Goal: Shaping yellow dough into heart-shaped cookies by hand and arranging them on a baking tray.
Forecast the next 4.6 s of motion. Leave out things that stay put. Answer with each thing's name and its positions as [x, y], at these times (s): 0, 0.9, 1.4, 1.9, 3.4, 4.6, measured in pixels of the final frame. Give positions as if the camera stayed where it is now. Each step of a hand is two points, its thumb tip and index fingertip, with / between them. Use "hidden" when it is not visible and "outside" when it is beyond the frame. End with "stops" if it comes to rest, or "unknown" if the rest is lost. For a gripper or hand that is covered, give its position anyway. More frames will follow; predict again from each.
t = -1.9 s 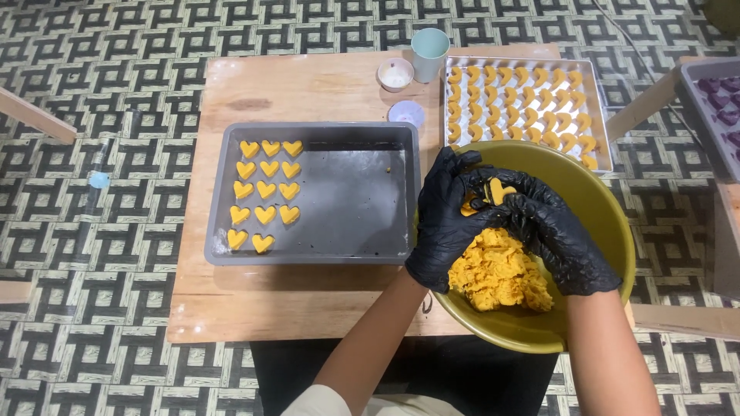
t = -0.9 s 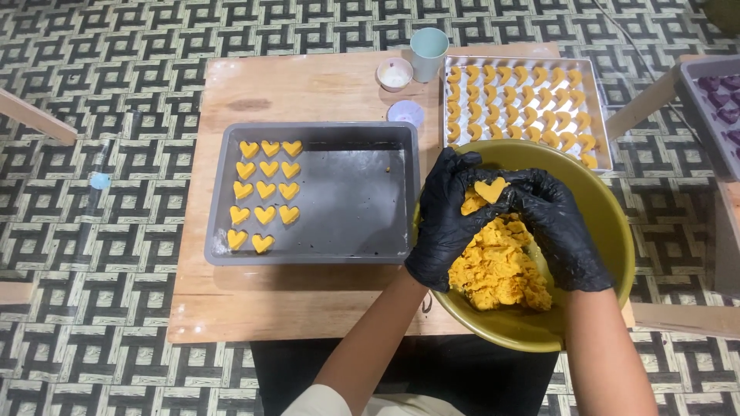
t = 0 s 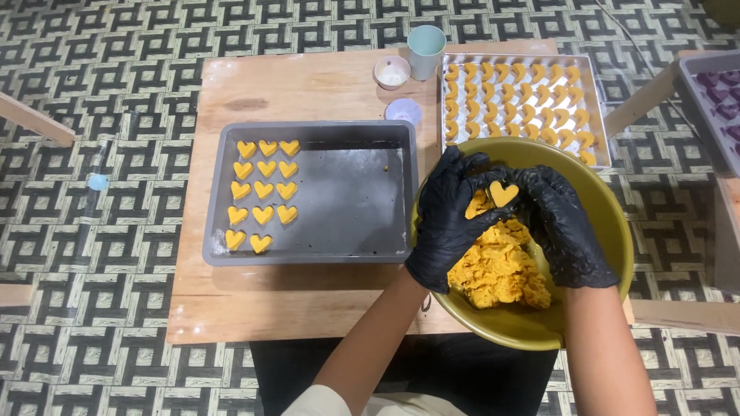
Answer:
metal heart-shaped cookie cutter: [495, 196] [496, 195] [489, 188] [496, 192] [495, 192] [453, 170]
left hand: [512, 207]/[500, 164] [509, 209]/[502, 167] [508, 198]/[492, 156] [514, 214]/[503, 168] [514, 211]/[502, 168] [476, 168]/[453, 142]
right hand: [520, 166]/[525, 168] [529, 158]/[499, 161] [500, 186]/[506, 179] [489, 188]/[492, 180] [488, 185]/[489, 179] [495, 190]/[500, 177]

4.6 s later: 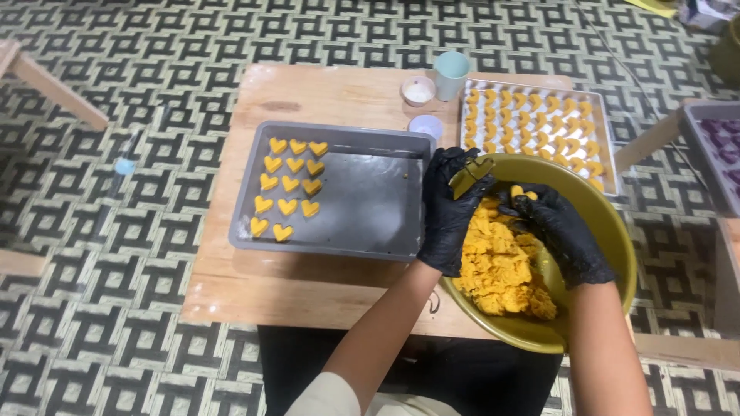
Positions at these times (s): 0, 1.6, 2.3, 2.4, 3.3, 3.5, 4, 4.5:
metal heart-shaped cookie cutter: [474, 173] [203, 232] [193, 236] [199, 227] [498, 176] stops
yellow dough heart: [523, 193] [314, 234] stops
left hand: [496, 173]/[476, 148] [178, 249]/[191, 233] [194, 237]/[199, 225] [214, 226]/[210, 216] [517, 191]/[503, 155] [514, 186]/[502, 153] [511, 180]/[501, 151] [507, 179]/[499, 153]
right hand: [510, 196]/[514, 187] [306, 232]/[308, 225] [337, 213]/[350, 173] [408, 213]/[421, 168] [495, 203]/[501, 186] [522, 177]/[522, 175] [507, 198]/[505, 188] [472, 213]/[471, 210]

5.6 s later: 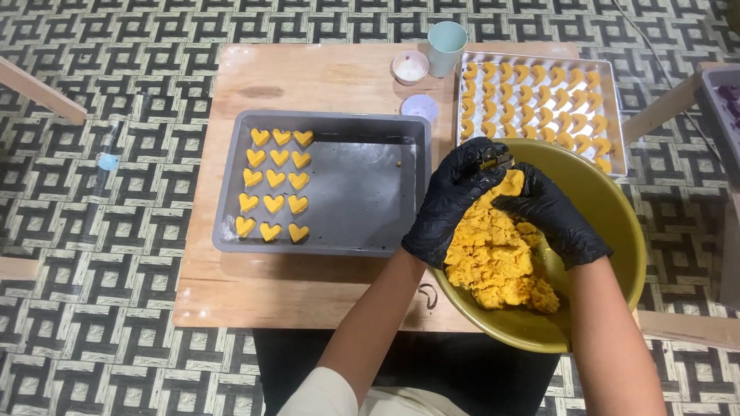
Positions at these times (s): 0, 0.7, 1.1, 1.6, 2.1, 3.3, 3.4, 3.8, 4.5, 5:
small piece of yellow dough: [510, 184] [532, 180] [528, 189] [540, 177] [533, 183] [536, 183] [536, 186] [544, 197] [556, 186] [564, 176]
right hand: [485, 196]/[495, 173] [520, 173]/[523, 162] [534, 157]/[526, 170] [557, 153]/[541, 156] [545, 150]/[533, 167] [533, 156]/[530, 152] [525, 156]/[525, 156] [547, 148]/[531, 173] [571, 147]/[540, 164] [599, 142]/[537, 142]

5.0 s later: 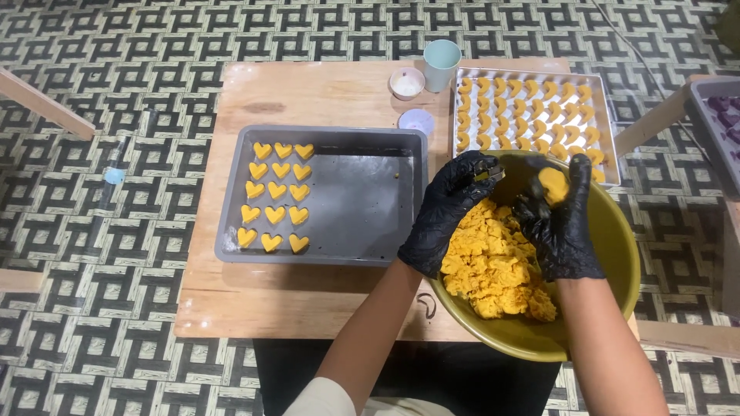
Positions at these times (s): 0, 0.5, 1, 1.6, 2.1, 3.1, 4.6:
small piece of yellow dough: [553, 185] [539, 195] [535, 179] [535, 189] [532, 175] [531, 176] [505, 175]
left hand: [495, 183]/[487, 152] [494, 182]/[486, 151] [496, 181]/[488, 150] [497, 182]/[488, 150] [498, 187]/[487, 155] [499, 188]/[491, 154] [512, 192]/[497, 151]
right hand: [584, 153]/[526, 153] [560, 158]/[534, 177] [540, 160]/[521, 156] [532, 166]/[523, 161] [529, 178]/[530, 155] [521, 173]/[520, 166] [519, 170]/[515, 168]

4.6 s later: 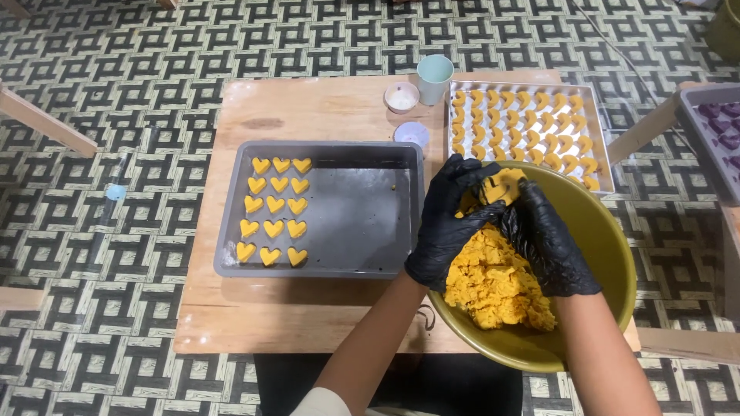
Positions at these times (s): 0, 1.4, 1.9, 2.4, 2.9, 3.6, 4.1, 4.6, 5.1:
metal heart-shaped cookie cutter: [490, 188] [492, 189] [492, 190] [491, 190] [489, 190] [489, 190] [496, 195] [497, 196] [498, 204]
small piece of yellow dough: [502, 186] [499, 190] [499, 190] [498, 190] [495, 190] [494, 190] [503, 193] [502, 195] [504, 204]
left hand: [509, 203]/[493, 163] [502, 208]/[489, 168] [504, 215]/[490, 169] [501, 211]/[488, 171] [501, 201]/[488, 170] [502, 202]/[489, 170] [507, 208]/[503, 171] [502, 207]/[498, 171] [511, 219]/[500, 184]
right hand: [515, 181]/[512, 179] [544, 174]/[506, 173] [537, 176]/[500, 170] [533, 176]/[494, 169] [534, 168]/[491, 167] [535, 172]/[494, 170] [514, 174]/[501, 177] [523, 178]/[509, 175] [515, 185]/[510, 179]

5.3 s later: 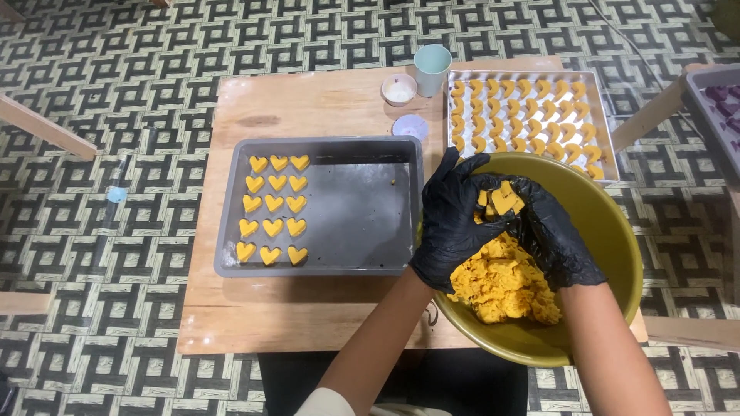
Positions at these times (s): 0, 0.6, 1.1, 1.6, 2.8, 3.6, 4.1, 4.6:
metal heart-shaped cookie cutter: [498, 200] [496, 199] [494, 203] [492, 205] [483, 195] [486, 193] [484, 192] [491, 196]
small piece of yellow dough: [504, 200] [501, 198] [500, 205] [498, 207] [491, 192] [493, 191] [491, 190] [498, 192]
left hand: [516, 216]/[499, 180] [512, 213]/[493, 169] [509, 216]/[502, 180] [509, 214]/[502, 179] [503, 200]/[492, 166] [503, 200]/[491, 166] [500, 195]/[485, 167] [505, 203]/[497, 172]
right hand: [513, 174]/[506, 171] [516, 181]/[509, 183] [498, 188]/[498, 179] [498, 183]/[500, 178] [502, 184]/[500, 181] [518, 184]/[514, 181] [517, 189]/[510, 178] [483, 187]/[485, 177]

